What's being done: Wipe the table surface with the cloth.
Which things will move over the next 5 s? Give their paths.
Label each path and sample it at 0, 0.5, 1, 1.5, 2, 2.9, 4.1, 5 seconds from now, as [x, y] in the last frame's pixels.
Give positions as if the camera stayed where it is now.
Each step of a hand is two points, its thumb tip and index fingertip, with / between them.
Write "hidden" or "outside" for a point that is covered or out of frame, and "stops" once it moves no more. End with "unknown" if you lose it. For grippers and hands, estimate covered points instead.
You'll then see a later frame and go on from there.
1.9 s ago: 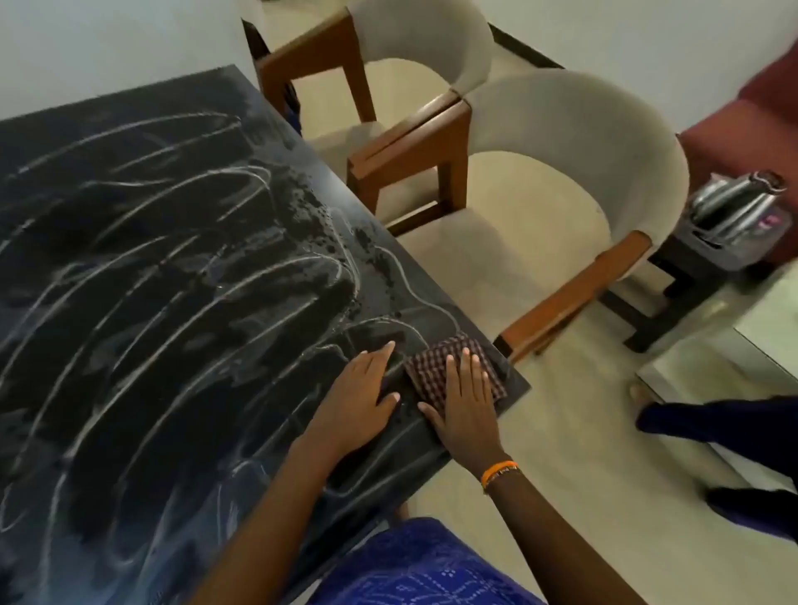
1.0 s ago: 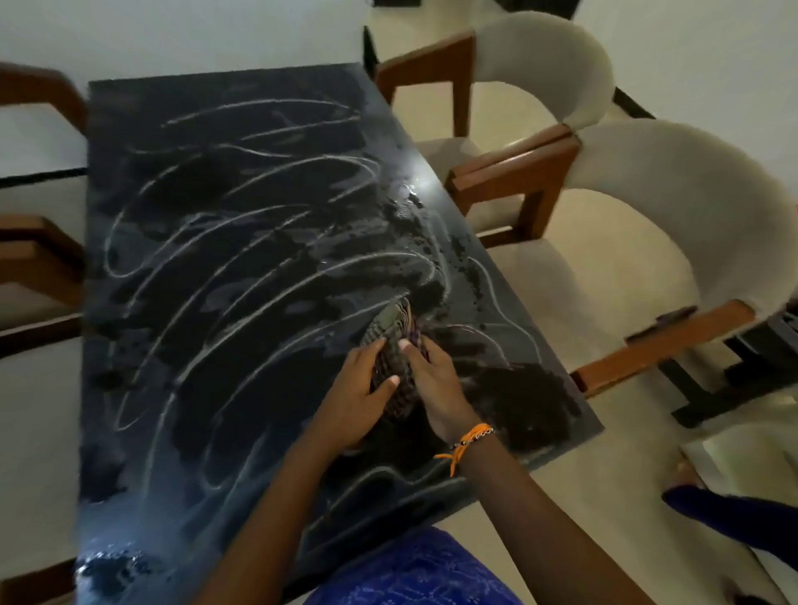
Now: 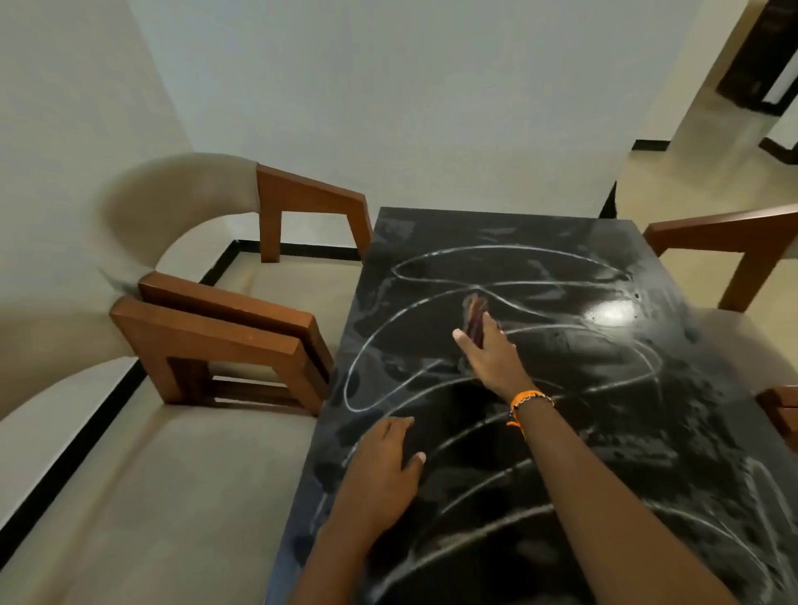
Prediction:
red checkered cloth: [475, 321] [395, 320] [494, 325] [385, 338] [503, 349] [558, 361] [700, 342] [713, 415]
left hand: [424, 446]/[415, 406] [351, 408]/[322, 370] [383, 408]/[335, 366] [380, 414]/[328, 365] [372, 417]/[325, 376] [517, 432]/[488, 383] [554, 451]/[528, 392] [595, 477]/[560, 426]
right hand: [456, 331]/[480, 311] [363, 329]/[378, 298] [475, 342]/[483, 312] [358, 349]/[364, 319] [484, 363]/[490, 336] [546, 383]/[542, 347] [673, 347]/[681, 323] [690, 427]/[690, 389]

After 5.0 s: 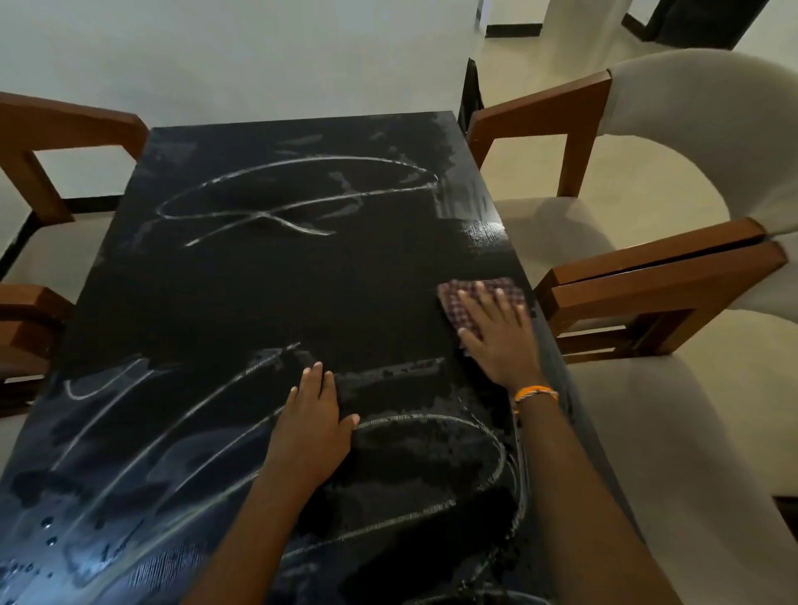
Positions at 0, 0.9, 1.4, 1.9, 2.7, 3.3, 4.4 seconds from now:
red checkered cloth: [483, 311] [217, 352] [36, 413] [296, 367] [207, 420] [100, 484] [329, 394]
left hand: [356, 404]/[327, 359] [121, 444]/[107, 400] outside [27, 520]/[15, 472] outside outside [313, 540]/[287, 469]
right hand: [463, 327]/[465, 288] [177, 377]/[188, 329] outside [260, 390]/[289, 348] [179, 462]/[206, 402] [59, 542]/[64, 473] [297, 426]/[305, 373]

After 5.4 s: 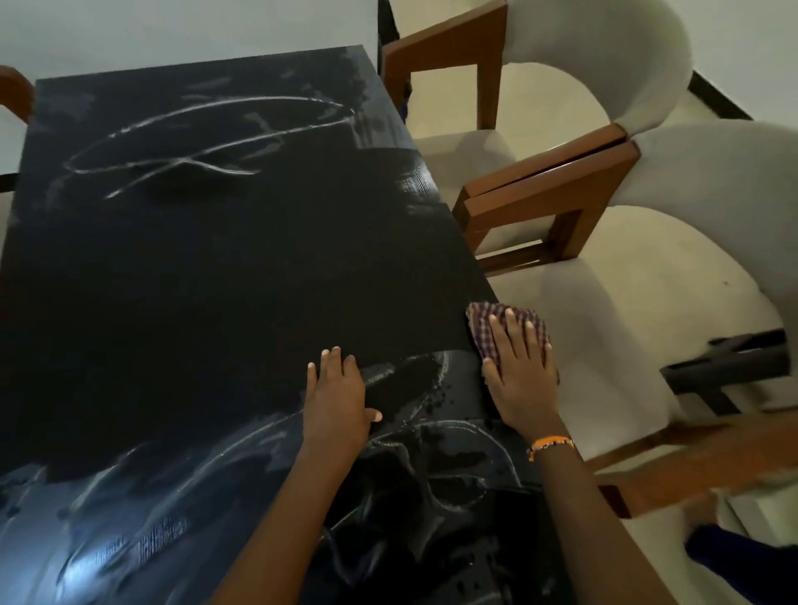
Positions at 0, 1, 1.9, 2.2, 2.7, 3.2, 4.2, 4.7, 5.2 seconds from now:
red checkered cloth: [511, 337] [372, 347] outside [127, 436] [177, 443] outside outside [314, 459] [297, 454]
left hand: [377, 402]/[347, 343] [186, 478]/[151, 429] outside outside outside outside outside outside/[115, 560] [187, 595]/[162, 530]
right hand: [487, 357]/[496, 316] [343, 376]/[363, 334] outside [104, 484]/[95, 419] [137, 473]/[148, 409] outside outside [288, 498]/[298, 425] [255, 481]/[268, 419]

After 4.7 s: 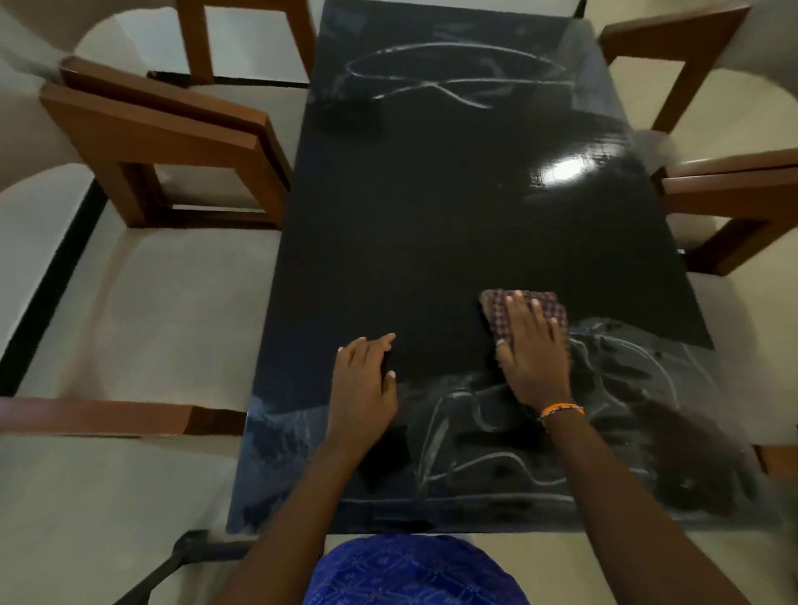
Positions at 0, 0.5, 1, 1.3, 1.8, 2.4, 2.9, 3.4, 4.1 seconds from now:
red checkered cloth: [525, 324] [505, 320] [616, 318] [708, 335] [535, 297] [679, 293] [731, 403] [581, 384] [283, 386]
left hand: [388, 374]/[389, 335] [431, 374]/[426, 325] [516, 383]/[518, 338] [541, 399]/[539, 355] [526, 389]/[529, 365] [571, 391]/[571, 355] [589, 416]/[591, 378] [487, 438]/[486, 392] [255, 486]/[238, 442]
right hand: [503, 343]/[510, 300] [469, 328]/[488, 288] [590, 336]/[596, 295] [675, 332]/[704, 304] [510, 320]/[511, 276] [648, 299]/[664, 265] [695, 403]/[713, 367] [543, 389]/[567, 346] [250, 424]/[250, 370]

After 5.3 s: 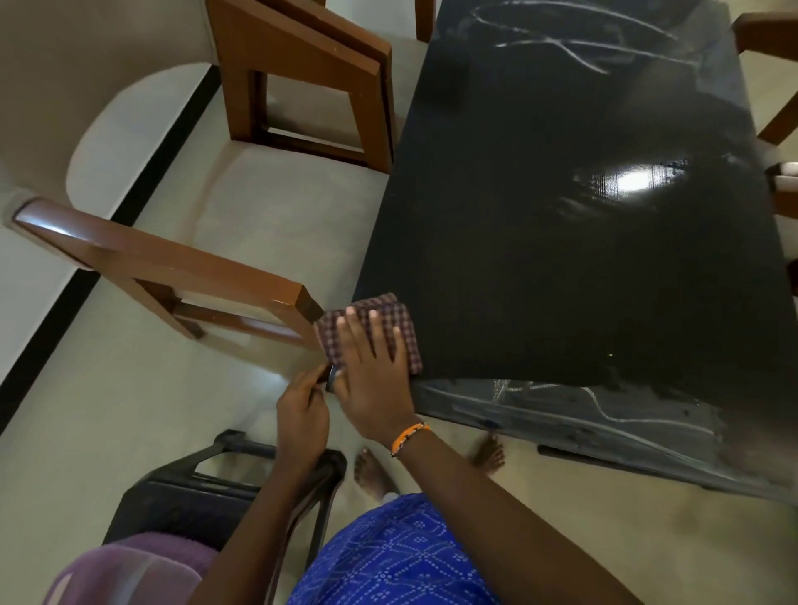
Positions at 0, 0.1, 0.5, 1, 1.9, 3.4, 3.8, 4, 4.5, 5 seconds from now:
red checkered cloth: [369, 339] [362, 341] [532, 362] [385, 363] [706, 453] outside [614, 413] [632, 429] outside outside
left hand: [315, 385]/[329, 362] [306, 391]/[322, 368] [315, 383]/[327, 367] [310, 396]/[324, 375] [513, 444]/[534, 446] [587, 451]/[600, 449] [557, 449]/[584, 450] [579, 459]/[602, 459] [695, 491]/[715, 496] [750, 487]/[774, 498]
right hand: [341, 371]/[343, 321] [337, 377]/[332, 329] [505, 388]/[519, 342] [346, 401]/[350, 339] [659, 468]/[684, 419] [757, 417]/outside [577, 427]/[593, 380] [601, 460]/[603, 408] outside outside

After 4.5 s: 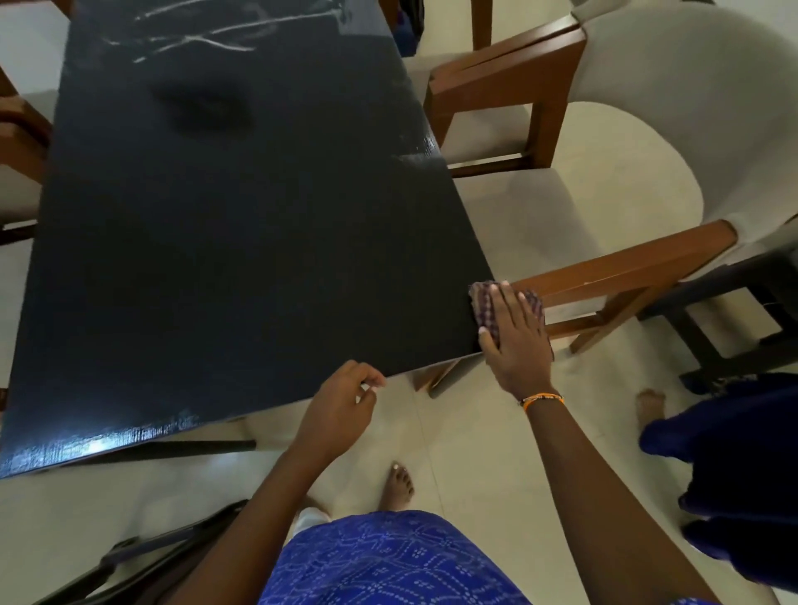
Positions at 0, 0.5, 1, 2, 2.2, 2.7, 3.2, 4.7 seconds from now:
red checkered cloth: [507, 316] [551, 342] [485, 306] [400, 88] [400, 87] [438, 185] [495, 321] [17, 438]
left hand: [372, 386]/[386, 382] [410, 359]/[425, 360] [406, 313]/[420, 312] [375, 173]/[370, 151] [363, 185]/[366, 157] [396, 247]/[409, 212] [420, 371]/[433, 330] outside/[12, 552]
right hand: [485, 328]/[495, 288] [542, 355]/[556, 335] [449, 317]/[463, 273] [374, 94]/[383, 65] [376, 93]/[385, 64] [409, 193]/[422, 155] [461, 331]/[478, 286] outside

